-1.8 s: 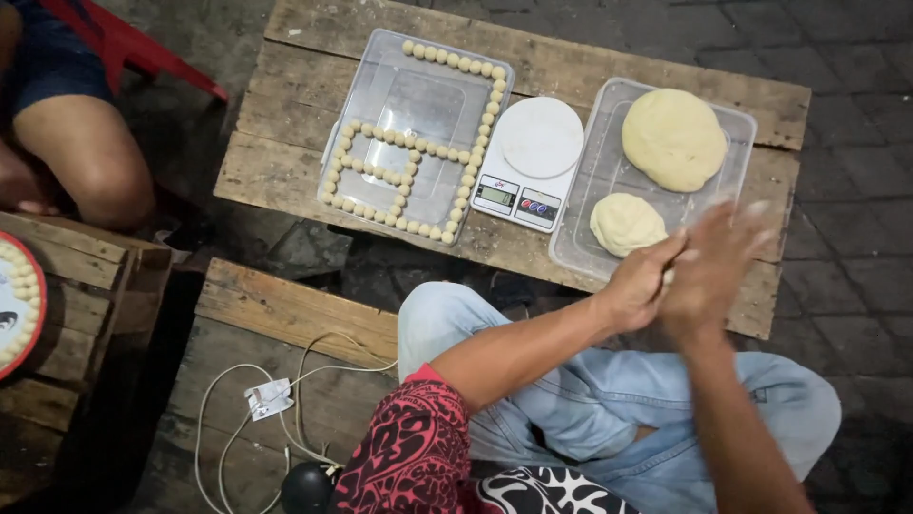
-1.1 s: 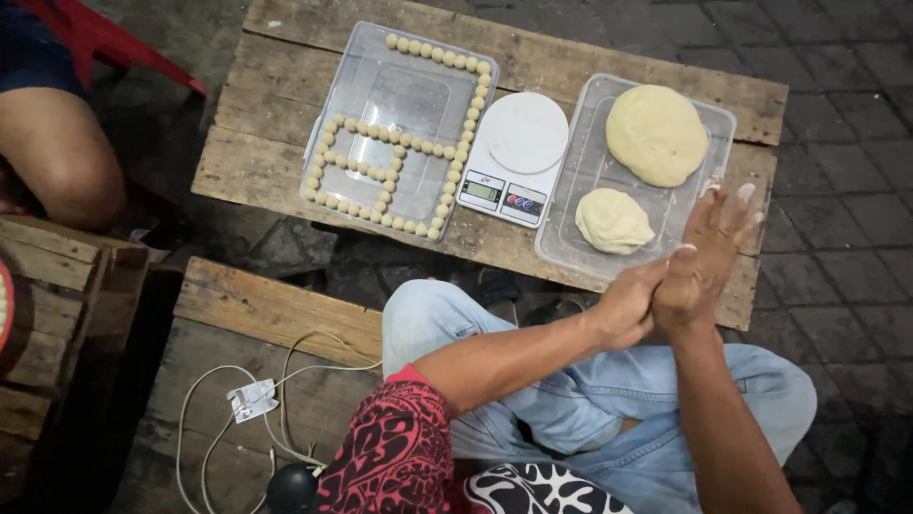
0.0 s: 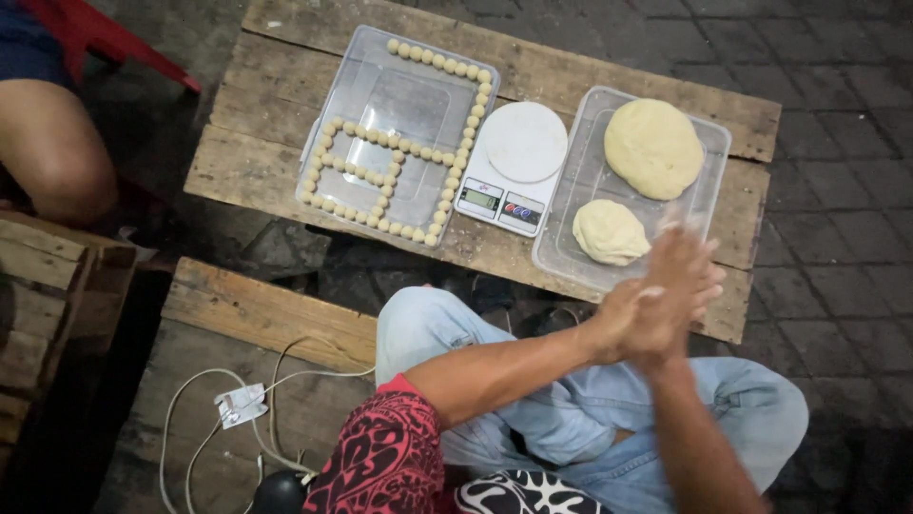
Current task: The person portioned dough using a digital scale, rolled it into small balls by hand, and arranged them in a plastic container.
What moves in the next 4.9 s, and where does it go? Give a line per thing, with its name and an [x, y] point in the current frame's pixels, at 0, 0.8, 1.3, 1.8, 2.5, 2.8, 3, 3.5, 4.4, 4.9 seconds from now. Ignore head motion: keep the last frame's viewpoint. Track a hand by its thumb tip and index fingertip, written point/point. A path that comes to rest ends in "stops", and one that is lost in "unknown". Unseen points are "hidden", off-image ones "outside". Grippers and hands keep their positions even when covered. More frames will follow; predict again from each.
small dough ball: hidden hidden hidden hidden [482, 175] [330, 183] [305, 179] [320, 170] [319, 181] [324, 171]
left hand: [649, 260]/[675, 242] [651, 237]/[683, 236] [660, 267]/[668, 271] [666, 262]/[666, 269] [507, 184]/[495, 162] [341, 181]/[324, 170] [310, 183]/[297, 171] [321, 178]/[312, 161] [325, 178]/[314, 173] [548, 245]/[548, 238]
right hand: [640, 301]/[663, 253] [651, 287]/[702, 253] [667, 271]/[680, 213] [661, 255]/[687, 194] [561, 354]/[578, 323] [562, 352]/[573, 324] [564, 351]/[570, 327] [567, 351]/[570, 331] [567, 350]/[568, 335] [585, 316]/[594, 319]

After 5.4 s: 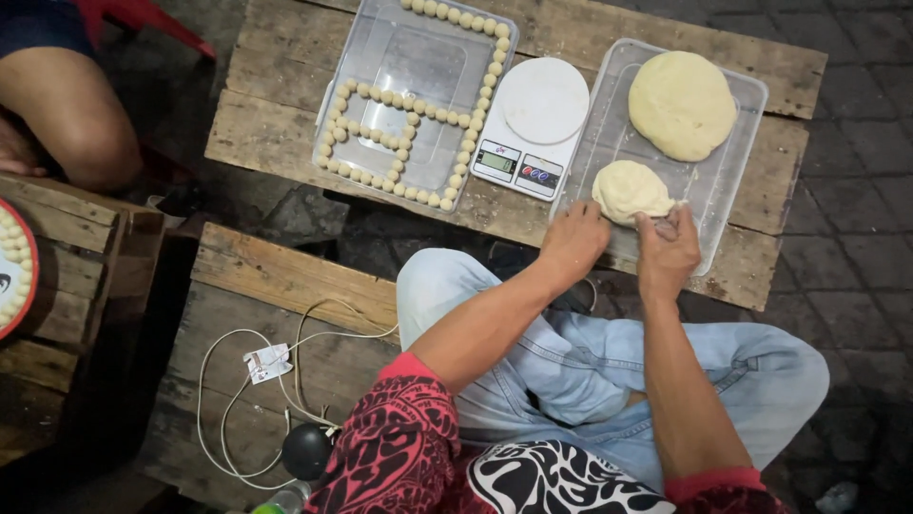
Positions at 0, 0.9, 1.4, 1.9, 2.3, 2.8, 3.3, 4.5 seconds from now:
small dough ball: hidden [673, 210] [661, 217] [668, 209] [656, 200] [556, 114] [552, 115] [679, 265]
left hand: [595, 234]/[596, 231] [602, 235]/[601, 234] [644, 211]/[653, 212] [643, 203]/[642, 196] [662, 200]/[653, 189] [553, 114]/[550, 111] [531, 90]/[529, 72] [683, 266]/[689, 241]
right hand: [640, 215]/[684, 205] [669, 215]/[683, 205] [657, 218]/[671, 207] [683, 223]/[698, 208] [713, 228]/[713, 198] [592, 316]/[607, 293] [588, 308]/[594, 294] [691, 275]/[694, 266]

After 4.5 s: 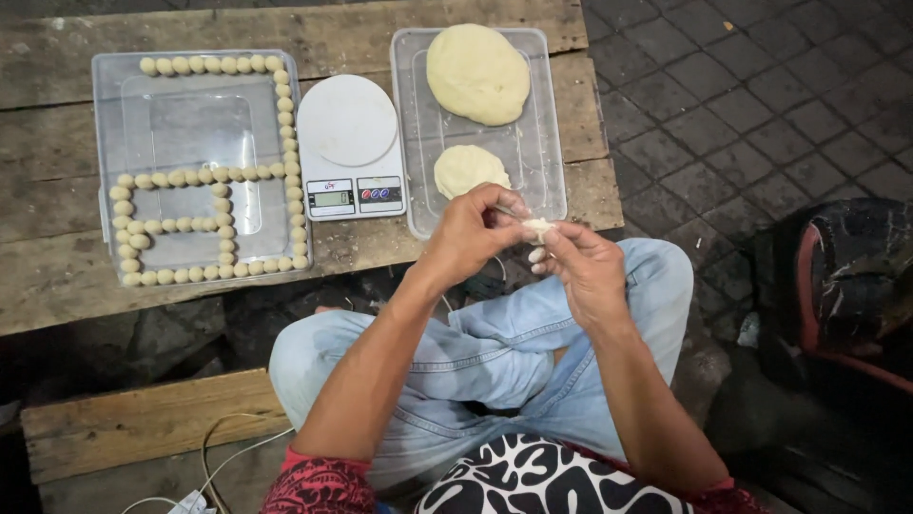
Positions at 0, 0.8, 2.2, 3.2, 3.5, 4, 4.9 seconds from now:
small dough ball: [536, 228] [547, 217] [492, 187] [480, 177] [483, 181] hidden hidden
left hand: [533, 234]/[528, 210] [537, 215]/[539, 211] [482, 175]/[490, 161] [467, 169]/[468, 162] [469, 166]/[476, 162] [482, 169]/[491, 143] [516, 188]/[528, 157]
right hand: [547, 236]/[547, 226] [542, 226]/[555, 214] [537, 203]/[548, 187] [510, 184]/[514, 181] [518, 170]/[519, 168] [494, 204]/[481, 177] [522, 155]/[516, 105]

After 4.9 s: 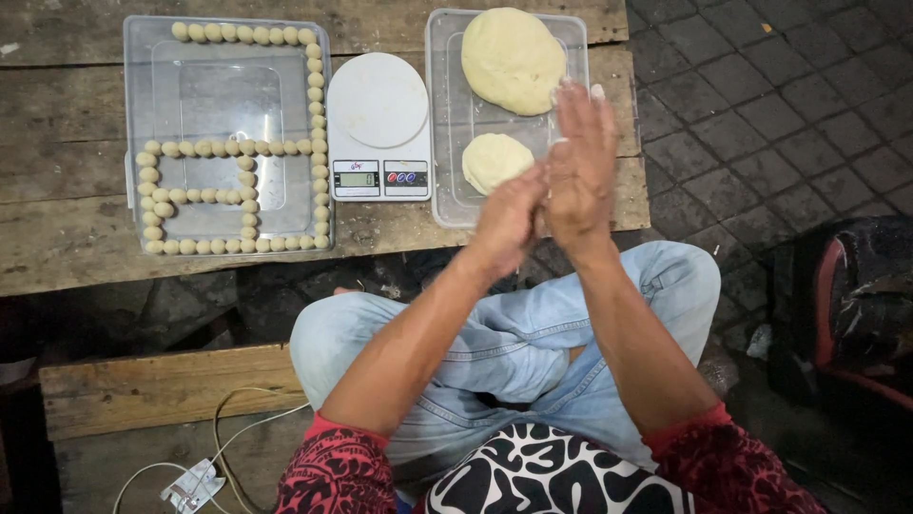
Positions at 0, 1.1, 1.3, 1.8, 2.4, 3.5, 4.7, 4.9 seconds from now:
small dough ball: hidden hidden hidden hidden hidden [548, 237] [163, 237] [164, 238]
left hand: [552, 180]/[567, 149] [516, 176]/[507, 138] [525, 183]/[545, 157] [493, 147]/[523, 150] [480, 288]/[485, 259] [556, 241]/[554, 223] [172, 233]/[153, 229] [174, 234]/[149, 225]
right hand: [568, 145]/[564, 93] [511, 154]/[532, 102] [524, 158]/[537, 89] [492, 196]/[494, 137] [509, 297]/[488, 251] [546, 214]/[540, 131] [534, 194]/[539, 150] [535, 193]/[535, 153]

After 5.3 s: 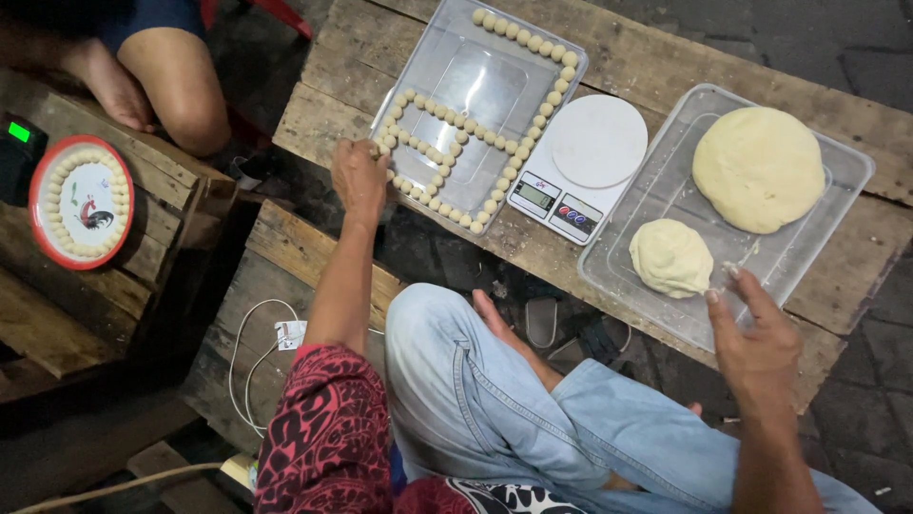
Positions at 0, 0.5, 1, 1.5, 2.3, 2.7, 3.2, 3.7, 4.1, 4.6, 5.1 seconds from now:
small dough ball: [381, 153] [390, 151] [399, 149] stops
small dough piece: hidden hidden [702, 278] [715, 274] [739, 248] [701, 236] [680, 209] [640, 177] [611, 154] [611, 154] [707, 225]
left hand: [382, 157]/[370, 147] [643, 221]/[647, 188] [668, 283]/[701, 261] [679, 293]/[706, 263] [701, 280]/[710, 237] [689, 247]/[691, 226] [675, 217]/[677, 201] [591, 171]/[612, 141] [571, 88]/[566, 88] [596, 157]/[604, 125] [690, 227]/[701, 204]
right hand: [715, 298]/[742, 268] [751, 275]/[754, 264] [686, 286]/[711, 270] [701, 280]/[719, 267] [788, 268]/[763, 248] [726, 280]/[770, 235] [714, 286]/[782, 238] [723, 272]/[774, 239] [735, 266]/[754, 249] [714, 267]/[725, 267] [705, 270]/[731, 248]

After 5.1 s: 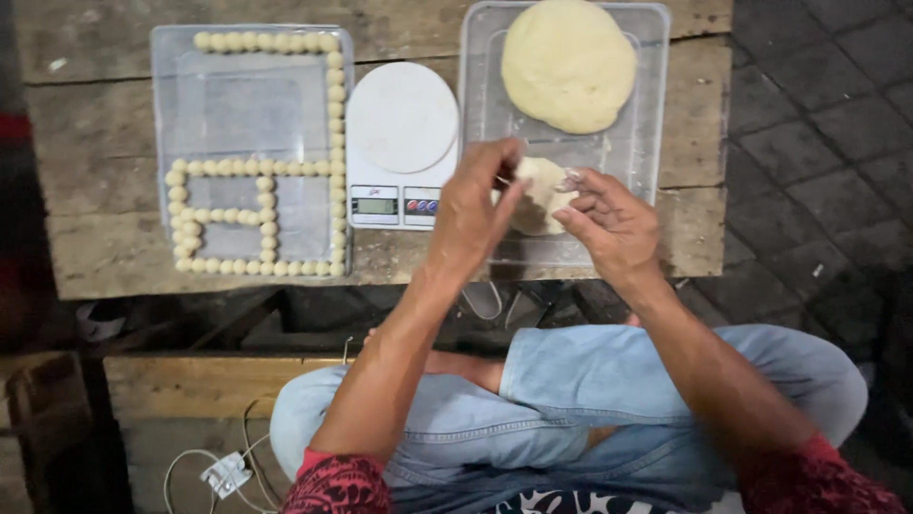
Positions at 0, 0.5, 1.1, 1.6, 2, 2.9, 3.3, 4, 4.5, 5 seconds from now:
small dough piece: [529, 171] [567, 207] [572, 206] [564, 198] [560, 207] [563, 204] [567, 201] [564, 206] [574, 196] [566, 189]
left hand: [520, 176]/[515, 149] [554, 202]/[558, 185] [567, 203]/[564, 197] [554, 201]/[549, 177] [547, 198]/[551, 199] [554, 201]/[552, 187] [554, 195]/[554, 209] [553, 200]/[554, 193] [568, 195]/[564, 195] [556, 195]/[548, 171]
right hand: [560, 208]/[572, 173] [575, 208]/[573, 197] [561, 212]/[575, 196] [571, 204]/[576, 191] [562, 215]/[575, 189] [565, 212]/[571, 200] [565, 210]/[578, 188] [570, 212]/[574, 197] [568, 201]/[583, 193] [574, 199]/[583, 182]

